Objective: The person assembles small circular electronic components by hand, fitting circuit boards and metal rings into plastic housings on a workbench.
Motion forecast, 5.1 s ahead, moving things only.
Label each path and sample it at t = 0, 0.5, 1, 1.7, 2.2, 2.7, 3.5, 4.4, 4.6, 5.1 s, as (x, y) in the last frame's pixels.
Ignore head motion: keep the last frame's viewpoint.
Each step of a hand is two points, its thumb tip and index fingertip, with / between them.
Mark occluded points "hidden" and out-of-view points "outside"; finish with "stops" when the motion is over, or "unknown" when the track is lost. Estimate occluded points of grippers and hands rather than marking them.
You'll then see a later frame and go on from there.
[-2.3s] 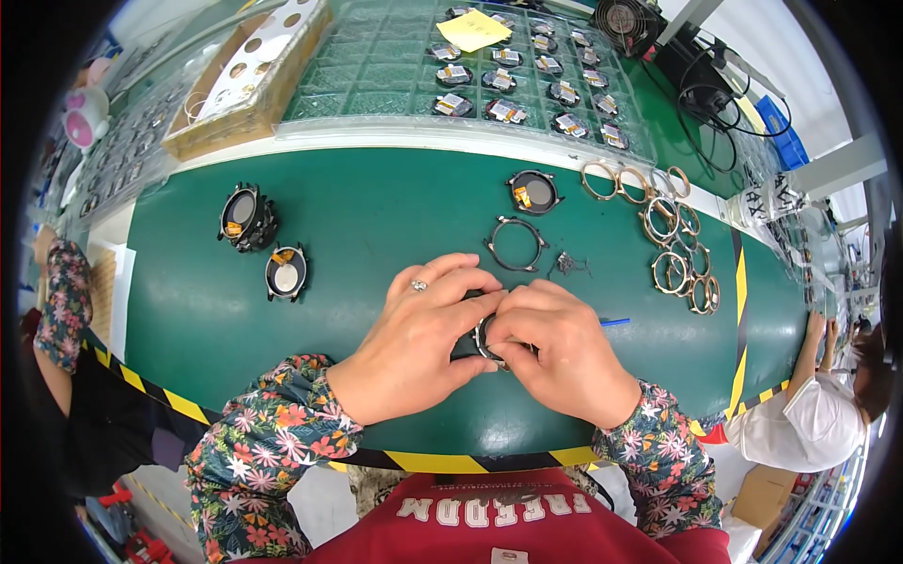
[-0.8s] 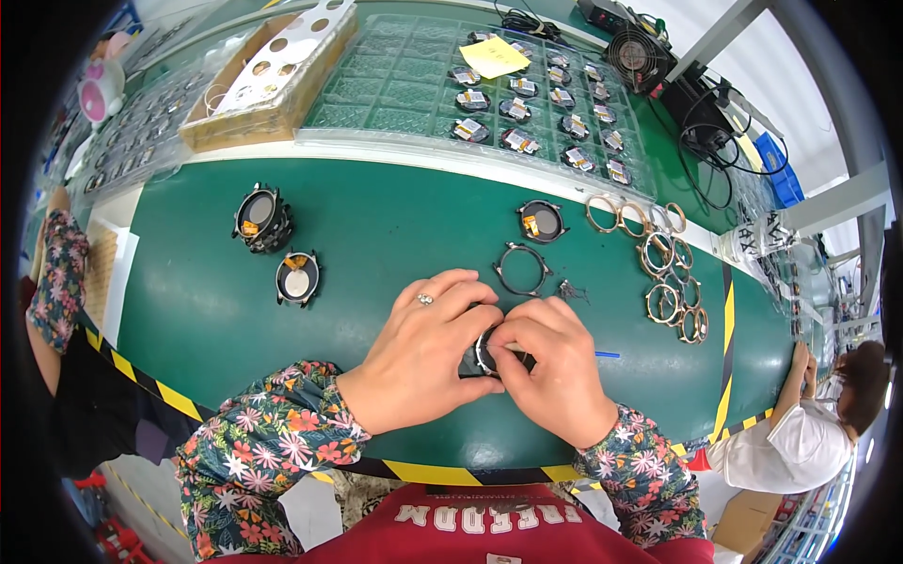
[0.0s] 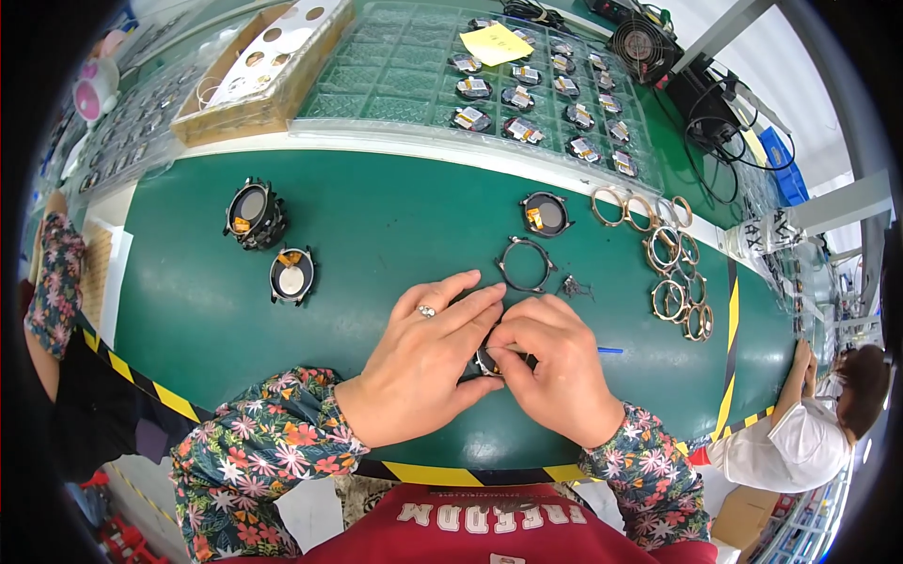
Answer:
small cream-handled pry tool: (518, 352) (517, 356) (518, 354) (531, 346) (527, 348) (527, 350) (526, 350) (528, 346) (522, 351) (539, 349)

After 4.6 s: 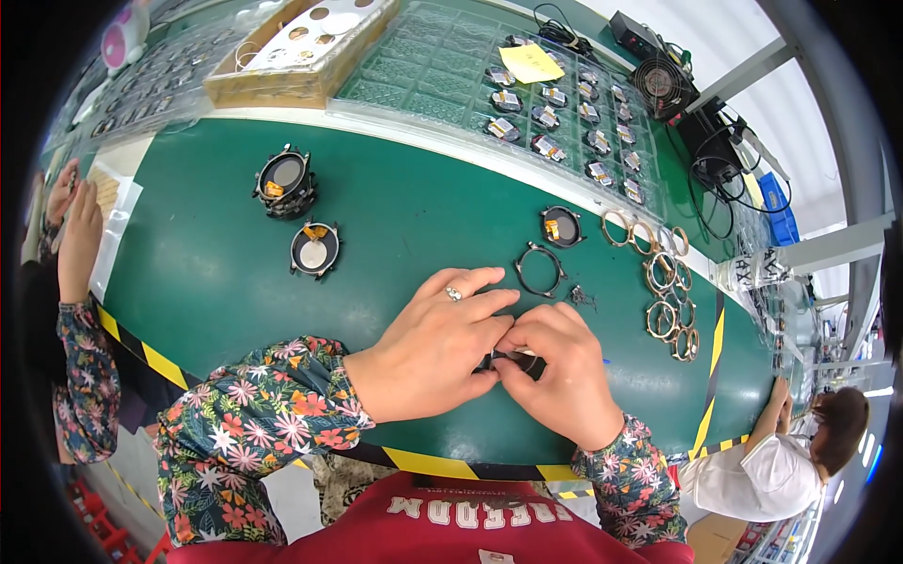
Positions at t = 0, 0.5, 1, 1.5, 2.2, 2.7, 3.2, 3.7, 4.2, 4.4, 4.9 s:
silver-rimmed watch housing with orange flex cable: (506, 360) (509, 352) (511, 358) (457, 315) (315, 245) stops
black watch housing with orange flex cable: (560, 227) (560, 227) (560, 227) (560, 227) (560, 227) (533, 210) (511, 353) (513, 365) (514, 369) (517, 360) (514, 360)
small cream-handled pry tool: (526, 351) (543, 351) (591, 300) (582, 289) (565, 278) (552, 274) (572, 267) (577, 298) (559, 331) (546, 340) (538, 341)
left hand: (491, 371)/(514, 331) (491, 371)/(510, 331) (494, 380)/(544, 328) (443, 329)/(472, 268) (374, 253)/(364, 189) (528, 232)/(537, 186) (471, 373)/(525, 330) (471, 386)/(500, 362) (475, 380)/(505, 369) (476, 378)/(500, 361) (484, 386)/(505, 362)
right hand: (515, 362)/(516, 349) (526, 354)/(529, 348) (587, 295)/(594, 292) (570, 289)/(574, 282) (557, 282)/(564, 279) (555, 276)/(557, 271) (573, 277)/(564, 270) (563, 301)/(572, 289) (551, 337)/(561, 320) (543, 349)/(552, 332) (530, 354)/(531, 345)

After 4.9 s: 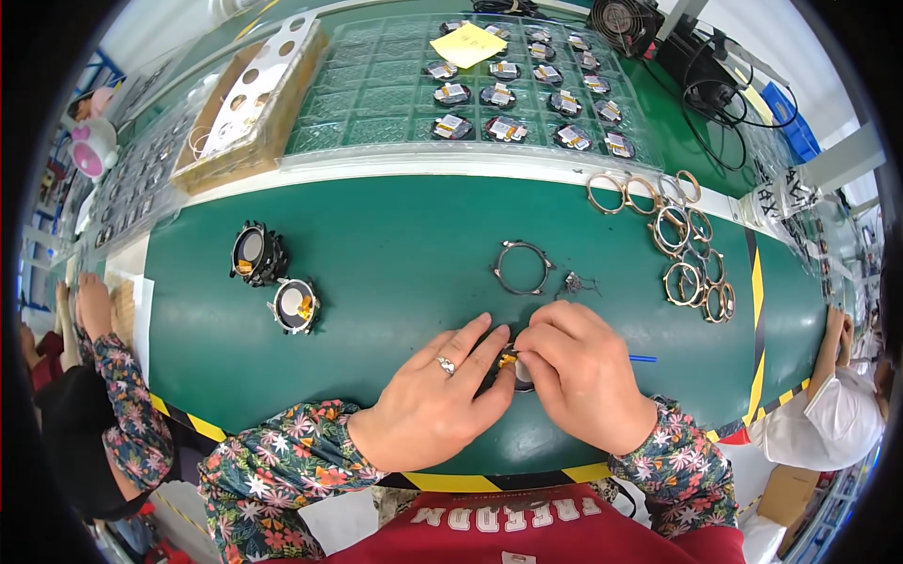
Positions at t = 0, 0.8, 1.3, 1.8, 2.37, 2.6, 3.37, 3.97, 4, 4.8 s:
black watch housing with orange flex cable: (519, 367) (512, 361) (508, 361) (508, 362) (509, 359) (508, 359) (505, 362) (506, 361) (506, 361) (503, 350)
small cream-handled pry tool: (540, 342) (526, 346) (527, 348) (530, 351) (536, 347) (534, 348) (531, 352) (530, 351) (530, 351) (520, 341)
left hand: (498, 395)/(512, 369) (502, 388)/(513, 365) (503, 384)/(510, 366) (493, 391)/(509, 362) (502, 385)/(511, 363) (502, 385)/(512, 363) (495, 388)/(507, 364) (490, 389)/(507, 363) (490, 389)/(507, 363) (509, 380)/(510, 351)
right hand: (538, 356)/(533, 349) (537, 349)/(532, 341) (532, 350)/(531, 345) (535, 352)/(532, 346) (534, 349)/(533, 344) (535, 352)/(532, 346) (530, 353)/(530, 348) (532, 353)/(529, 349) (532, 353)/(529, 350) (524, 342)/(520, 335)

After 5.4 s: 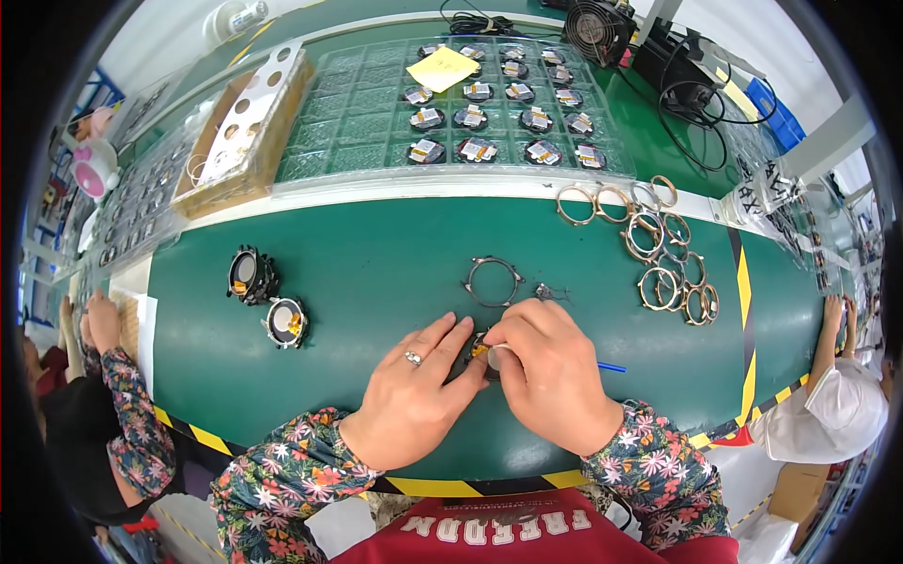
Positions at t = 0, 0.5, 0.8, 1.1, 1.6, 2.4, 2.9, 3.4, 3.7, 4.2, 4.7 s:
black watch housing with orange flex cable: (488, 355) (489, 358) (488, 358) (487, 358) (492, 357) (484, 358) (492, 356) (493, 358) (496, 360) (501, 362) (505, 362)
left hand: (478, 387)/(482, 356) (488, 386)/(488, 356) (486, 387)/(489, 359) (485, 386)/(491, 359) (486, 388)/(488, 358) (482, 388)/(490, 360) (478, 387)/(491, 361) (492, 383)/(494, 337) (498, 384)/(498, 336) (504, 383)/(503, 337) (505, 383)/(504, 336)

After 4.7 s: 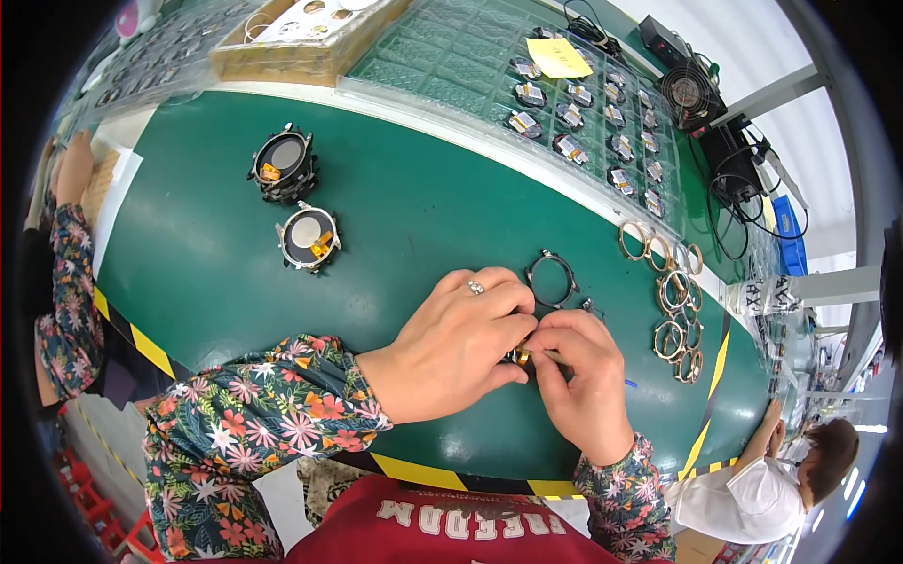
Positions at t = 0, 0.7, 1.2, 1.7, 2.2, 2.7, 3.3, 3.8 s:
black watch housing with orange flex cable: (525, 358) (528, 356) (530, 357) (527, 355) (526, 354) (527, 356) (530, 342) (528, 318)
small cream-handled pry tool: hidden (557, 356) (558, 356) (560, 357) (556, 358) (559, 357) (550, 357) (539, 350)
left hand: (515, 378)/(535, 333) (516, 379)/(535, 331) (517, 380)/(537, 334) (517, 379)/(536, 334) (517, 378)/(535, 334) (518, 380)/(535, 333) (514, 368)/(537, 326) (489, 352)/(522, 318)

